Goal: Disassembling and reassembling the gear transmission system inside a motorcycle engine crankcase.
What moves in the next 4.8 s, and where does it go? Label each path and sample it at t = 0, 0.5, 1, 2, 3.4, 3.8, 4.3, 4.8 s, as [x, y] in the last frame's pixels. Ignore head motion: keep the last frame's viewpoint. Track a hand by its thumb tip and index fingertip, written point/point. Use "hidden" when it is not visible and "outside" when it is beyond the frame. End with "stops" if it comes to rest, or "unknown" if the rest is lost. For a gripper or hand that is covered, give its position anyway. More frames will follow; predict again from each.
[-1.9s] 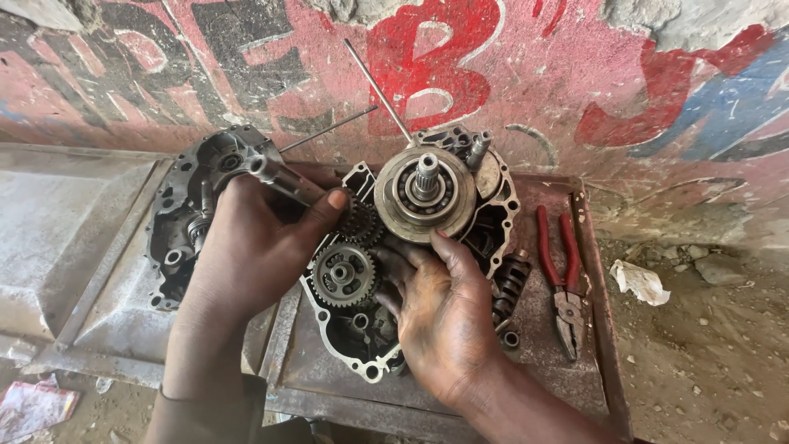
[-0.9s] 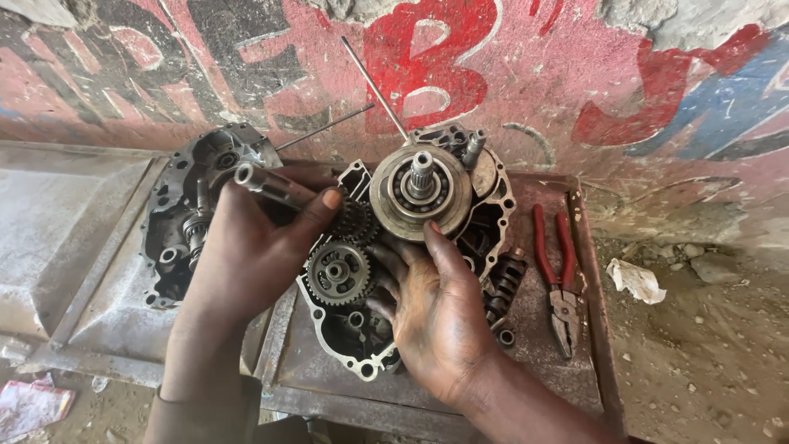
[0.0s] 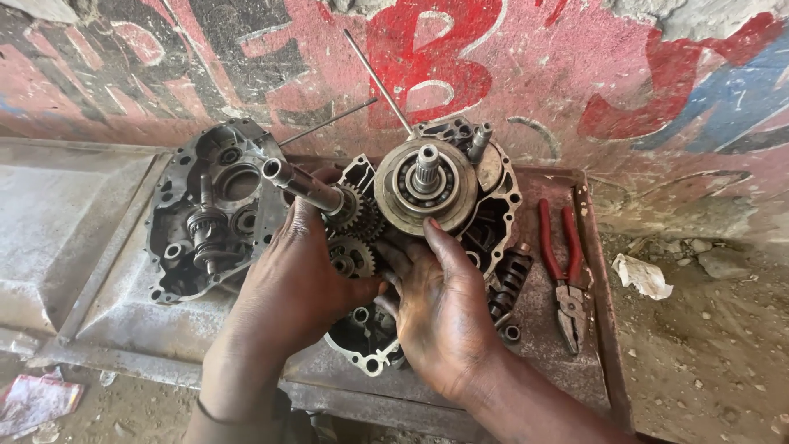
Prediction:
transmission shaft with gear cluster: [330, 200] [330, 198] [321, 195] [314, 198] [315, 199] [322, 204] [345, 202] [351, 205]
left hand: [385, 288]/[336, 166] [348, 201]/[347, 187] [336, 192]/[342, 177] [333, 194]/[350, 180] [332, 196]/[345, 178] [340, 201]/[350, 180] [366, 204]/[364, 186] [375, 204]/[352, 220]
right hand: [433, 223]/[383, 229] [436, 224]/[382, 220] [432, 222]/[381, 213] [384, 260]/[378, 241] [389, 250]/[379, 240] [390, 257]/[378, 241] [400, 249]/[385, 237] [413, 250]/[396, 239]

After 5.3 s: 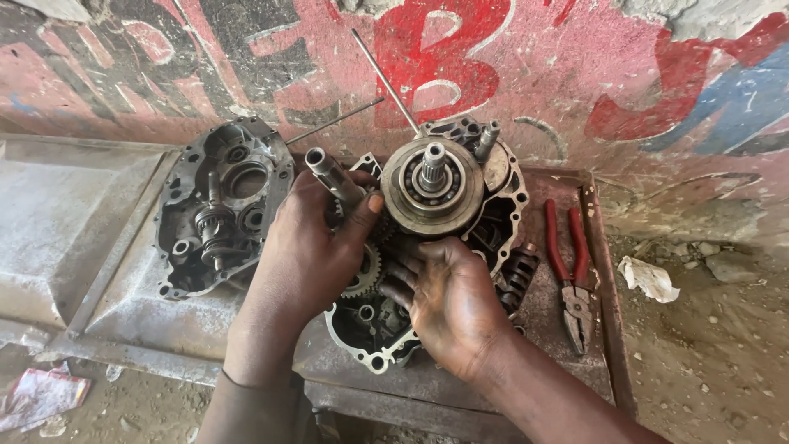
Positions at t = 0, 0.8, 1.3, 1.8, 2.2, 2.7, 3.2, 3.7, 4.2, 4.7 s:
transmission shaft with gear cluster: [353, 197] [353, 205] [352, 205] [361, 206] [384, 214] [382, 222] [376, 215] [359, 209] stops
left hand: [379, 199]/[364, 181] [373, 220]/[379, 192] [375, 213]/[368, 180] [245, 98]/[304, 181] [308, 135]/[343, 212] [322, 120]/[339, 206] [293, 108]/[327, 188] [383, 247]/[348, 199] [384, 296]/[346, 251] [384, 288]/[348, 237]
right hand: [423, 247]/[397, 237] [422, 242]/[399, 242] [424, 239]/[400, 237] [428, 242]/[403, 234] [425, 243]/[397, 238] [425, 244]/[402, 240] [428, 244]/[408, 242] [418, 238]/[398, 239] [415, 231]/[393, 222] [406, 224]/[389, 215]

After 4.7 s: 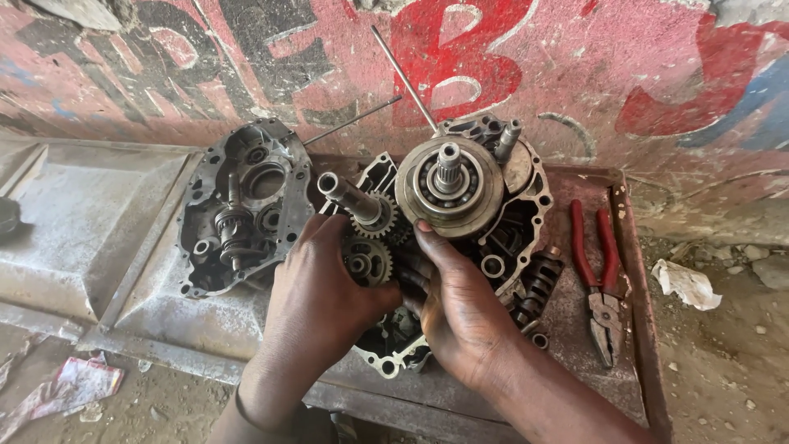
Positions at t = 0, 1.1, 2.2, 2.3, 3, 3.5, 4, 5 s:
transmission shaft with gear cluster: [367, 210] [367, 210] [354, 207] [351, 206] [346, 192] [339, 189] [332, 189] [335, 209]
large flat steel gear: [364, 263] [364, 262] [369, 275] [369, 275] [369, 275] [369, 275] [383, 282] [495, 244]
left hand: [397, 291]/[361, 238] [394, 294]/[361, 228] [376, 208]/[366, 185] [371, 203]/[372, 191] [371, 187]/[368, 197] [357, 174]/[361, 210] [359, 177]/[358, 209] [353, 196]/[362, 189]
right hand: [419, 226]/[402, 216] [426, 227]/[406, 222] [429, 226]/[404, 222] [431, 227]/[408, 221] [436, 217]/[396, 216] [424, 246]/[399, 266] [401, 277]/[375, 278] [516, 229]/[500, 213]

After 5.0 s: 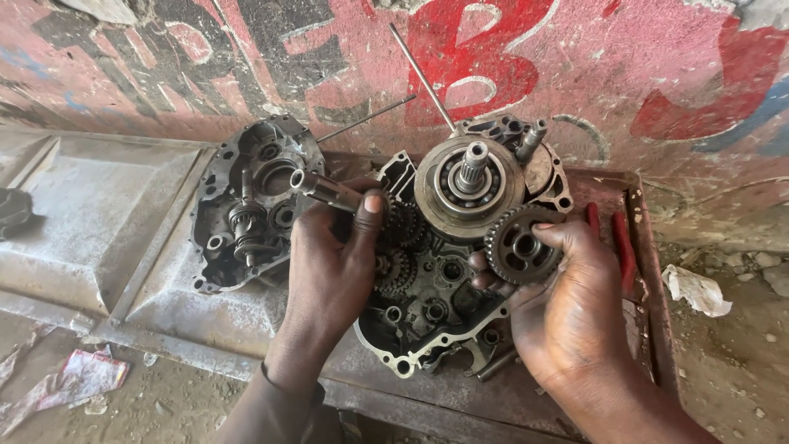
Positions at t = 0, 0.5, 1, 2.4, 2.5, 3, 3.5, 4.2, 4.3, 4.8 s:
transmission shaft with gear cluster: [364, 207] [349, 201] [343, 202] [329, 190] [333, 197] [307, 202] [312, 208] [309, 209] [311, 208] [321, 214]
large flat steel gear: [525, 245] [480, 270] [426, 288] [443, 280] [439, 280] [461, 271] [503, 267] [532, 354] [529, 356] [512, 371]
left hand: [379, 195]/[384, 188] [349, 179]/[356, 219] [336, 177]/[339, 227] [271, 177]/[311, 154] [275, 180]/[315, 154] [255, 198]/[283, 169] [257, 203]/[283, 182] [262, 200]/[286, 182] [262, 200]/[287, 183] [262, 192]/[292, 176]
right hand: [541, 230]/[524, 215] [475, 241]/[463, 243] [429, 274]/[412, 251] [480, 271]/[455, 270] [479, 267]/[455, 265] [442, 278]/[443, 267] [492, 275]/[490, 233] [541, 372]/[517, 337] [543, 375]/[510, 344] [455, 286]/[457, 235]

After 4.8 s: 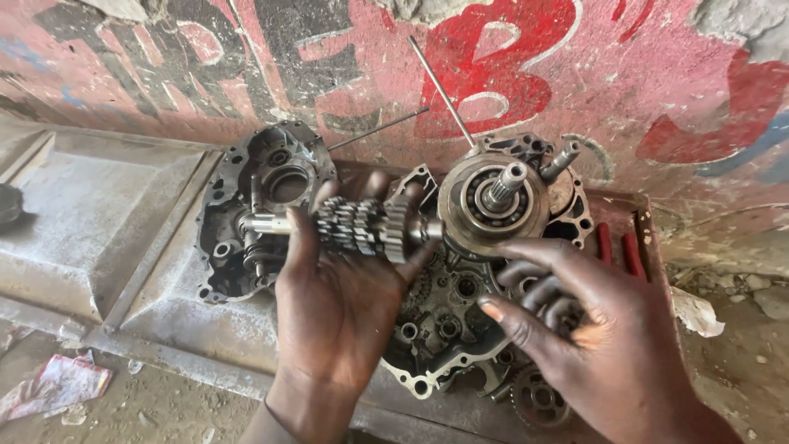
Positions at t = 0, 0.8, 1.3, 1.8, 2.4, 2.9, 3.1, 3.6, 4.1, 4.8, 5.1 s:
transmission shaft with gear cluster: [350, 227] [429, 242] [427, 242] [439, 253] [442, 256] [450, 256] [444, 255] [445, 255] [446, 258] [495, 282] [515, 332]
left hand: [293, 202]/[329, 188] [437, 240]/[435, 204] [391, 217]/[436, 208] [462, 266]/[449, 211] [473, 281]/[456, 217] [454, 264]/[450, 215] [453, 262]/[446, 212] [456, 261]/[453, 218] [458, 262]/[456, 219] [278, 230]/[513, 231] [513, 296]/[526, 275]
right hand: [488, 307]/[493, 255] [504, 292]/[524, 256] [505, 313]/[522, 232] [505, 312]/[534, 232] [504, 318]/[536, 230] [542, 295]/[540, 243] [534, 282]/[538, 243] [522, 294]/[532, 250] [520, 301]/[535, 258] [600, 249]/[565, 227] [573, 272]/[546, 249]

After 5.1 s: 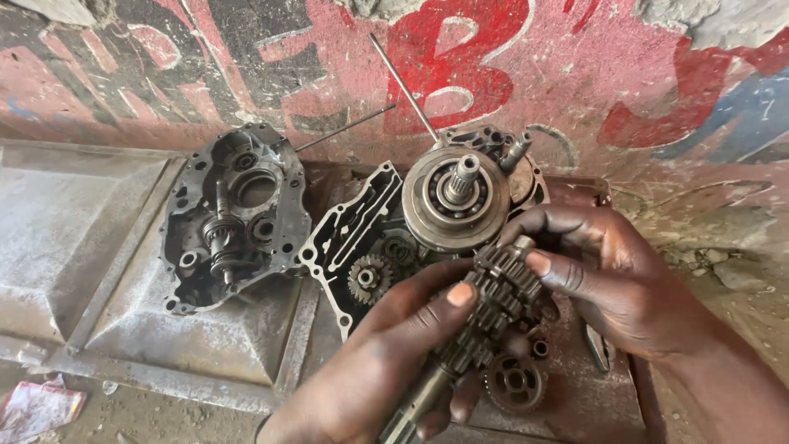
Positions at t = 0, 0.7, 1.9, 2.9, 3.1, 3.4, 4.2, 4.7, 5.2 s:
transmission shaft with gear cluster: [478, 323] [480, 330] [476, 330] [490, 323] [488, 325] [492, 323] [461, 315] [457, 315] [449, 317]
left hand: [470, 289]/[488, 267] [474, 277]/[511, 298] [494, 307]/[507, 281] [495, 310]/[506, 291] [498, 313]/[509, 285] [491, 308]/[509, 290] [456, 274]/[456, 239] [453, 270]/[454, 250] [436, 251]/[457, 251]
right hand: [531, 261]/[506, 240] [521, 303]/[496, 282] [518, 301]/[494, 281] [515, 286]/[494, 274] [521, 297]/[495, 278] [522, 288]/[492, 277] [507, 268]/[489, 248] [484, 290]/[483, 254] [493, 289]/[473, 258]

